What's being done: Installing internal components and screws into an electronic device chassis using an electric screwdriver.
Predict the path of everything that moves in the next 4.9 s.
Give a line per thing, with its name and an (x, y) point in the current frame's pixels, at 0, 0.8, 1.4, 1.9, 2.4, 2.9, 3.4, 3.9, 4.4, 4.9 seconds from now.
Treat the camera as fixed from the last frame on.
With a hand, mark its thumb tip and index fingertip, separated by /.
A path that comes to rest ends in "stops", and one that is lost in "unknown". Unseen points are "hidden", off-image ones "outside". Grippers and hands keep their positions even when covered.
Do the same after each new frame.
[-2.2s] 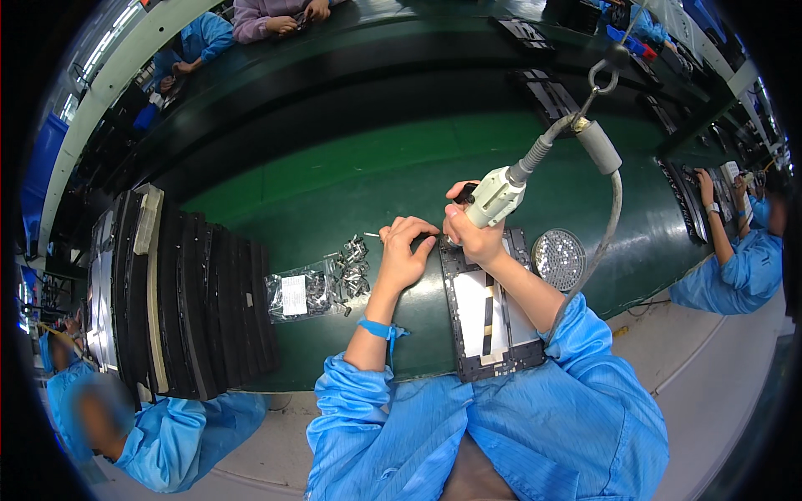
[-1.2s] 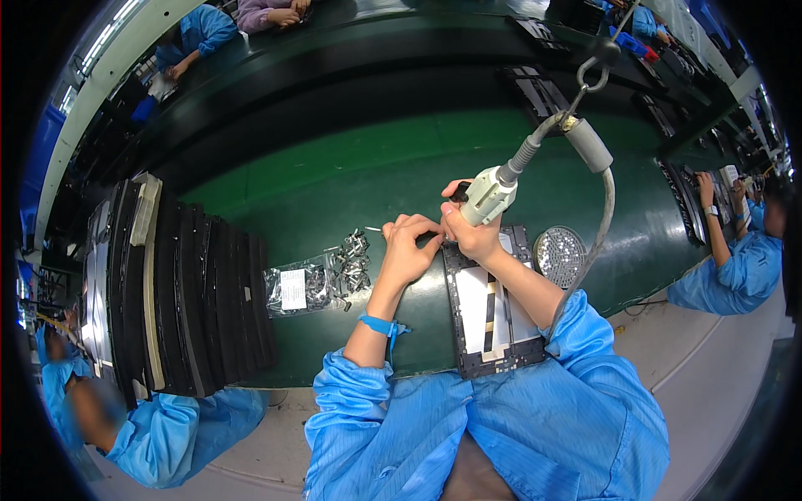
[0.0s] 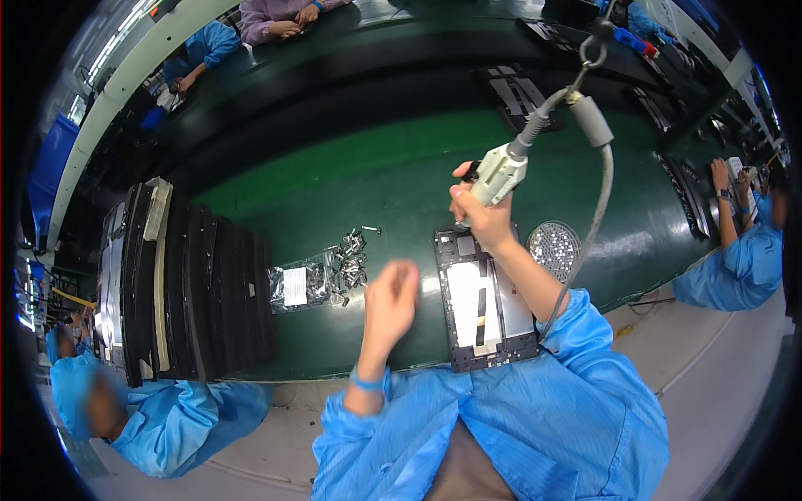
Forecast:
white corded electric screwdriver: (499, 174) (589, 161) (507, 170) (507, 170) (583, 178) (596, 219) (575, 211) (609, 214) (598, 227) (597, 228)
black and silver tablet chassis: (486, 298) (444, 161) (404, 95) (418, 106) stops
black and silver tablet chassis: (518, 96) (518, 96) (490, 98) (489, 132) (477, 180) (475, 276) stops
left hand: (419, 278)/(418, 275) (410, 199)/(409, 203) (421, 157)/(391, 143) (449, 159)/(436, 150) (448, 222)/(429, 194) (429, 331)/(412, 300) (423, 297)/(417, 285) stops
right hand: (453, 190)/(459, 174) (576, 185)/(562, 152) (515, 124)/(530, 122) (504, 151)/(516, 137) (549, 193)/(556, 177) (561, 219)/(567, 206) (556, 231)/(556, 199) (571, 214)/(576, 202) (561, 231)/(564, 220) (562, 228)/(564, 219)

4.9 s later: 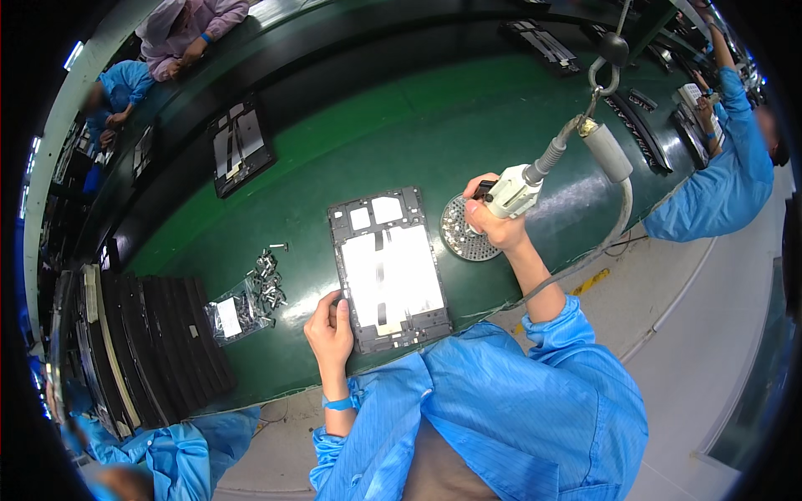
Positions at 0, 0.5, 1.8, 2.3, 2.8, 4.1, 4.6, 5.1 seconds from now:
white corded electric screwdriver: (514, 192) (512, 194) (518, 203) (520, 205) (520, 203) (463, 177) (437, 170) (421, 169)
black and silver tablet chassis: (388, 269) (385, 270) (380, 274) (379, 275) (378, 276) (374, 284) stops
right hand: (468, 203)/(468, 192) (464, 204)/(470, 190) (466, 211)/(471, 194) (469, 214)/(473, 198) (471, 212)/(471, 197) (410, 200)/(411, 178) (383, 195)/(382, 175) (366, 196)/(367, 177)

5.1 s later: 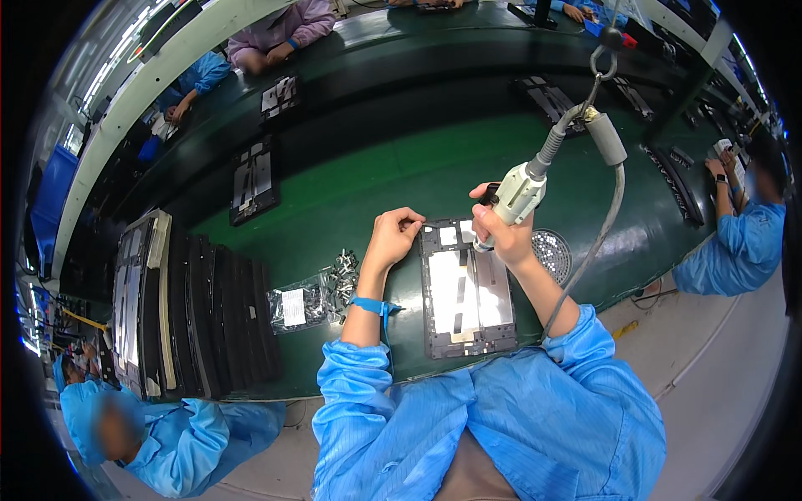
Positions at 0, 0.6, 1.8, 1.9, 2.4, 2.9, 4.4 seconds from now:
white corded electric screwdriver: (519, 194) (491, 197) (441, 198) (441, 198) (435, 206) (427, 205) (519, 181)
black and silver tablet chassis: (467, 288) (472, 301) (453, 295) (452, 294) (445, 294) (452, 295) (394, 121)
black and silver tablet chassis: (550, 101) (550, 101) (550, 101) (550, 101) (550, 101) (550, 101) (492, 108)
small metal bracket: (424, 223) (423, 244) (416, 249) (417, 249) hidden hidden hidden
left hand: (419, 224)/(420, 221) (414, 246)/(415, 243) (409, 247)/(410, 244) (409, 247)/(410, 244) (407, 248)/(408, 246) (407, 246)/(406, 243) (380, 176)/(356, 170)
right hand: (476, 208)/(476, 194) (446, 213)/(445, 198) (399, 213)/(402, 204) (399, 213)/(401, 204) (395, 219)/(398, 213) (391, 219)/(394, 213) (512, 137)/(523, 126)

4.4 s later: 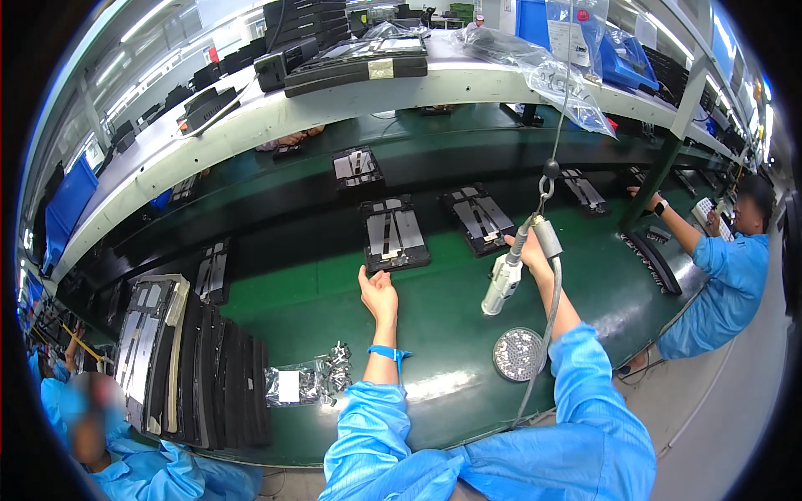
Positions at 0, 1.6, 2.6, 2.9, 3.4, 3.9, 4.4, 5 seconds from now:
white corded electric screwdriver: (503, 283) (547, 300) (548, 334) (546, 333) (538, 336) (544, 328) (557, 310) (532, 310)
black and silver tablet chassis: (393, 233) (407, 260) stops
black and silver tablet chassis: (479, 218) (438, 352) (452, 355) (452, 353) (452, 353) (444, 356) stops
left hand: (377, 279)/(355, 271) (411, 399)/(385, 367) (427, 424)/(397, 389) (423, 422)/(398, 390) (423, 417)/(398, 390) (362, 385)/(360, 384) (347, 364)/(344, 360) (395, 305)/(395, 301)
right hand: (497, 243)/(507, 231) (512, 312)/(517, 302) (511, 345)/(514, 331) (510, 344)/(512, 331) (503, 347)/(508, 336) (508, 341)/(510, 320) (519, 326)/(523, 300) (497, 322)/(499, 300)

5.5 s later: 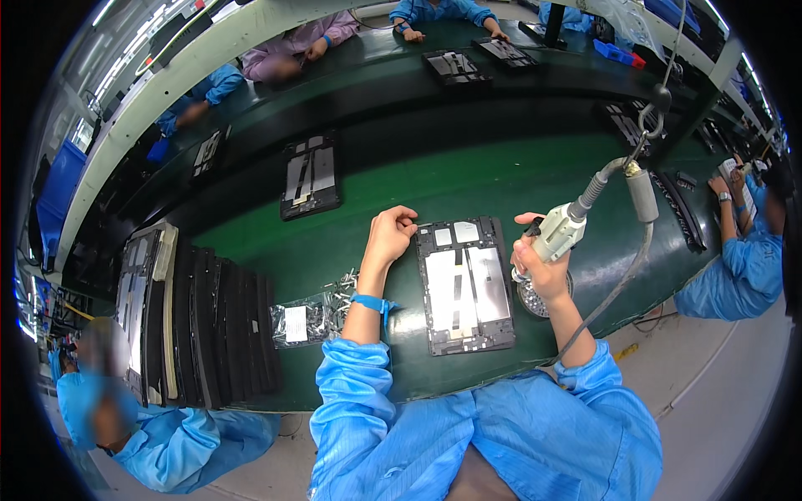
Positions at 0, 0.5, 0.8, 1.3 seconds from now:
white corded electric screwdriver: (559, 233) (486, 209) (464, 209) (458, 210)
black and silver tablet chassis: (465, 286) (480, 313) (475, 310) (474, 310)
small metal bracket: (419, 225) (431, 258) stops
left hand: (412, 227)/(412, 220) (424, 262)/(423, 259) stops
right hand: (515, 243)/(519, 220) (440, 228)/(444, 213) (422, 230)/(425, 216) (418, 228)/(422, 215)

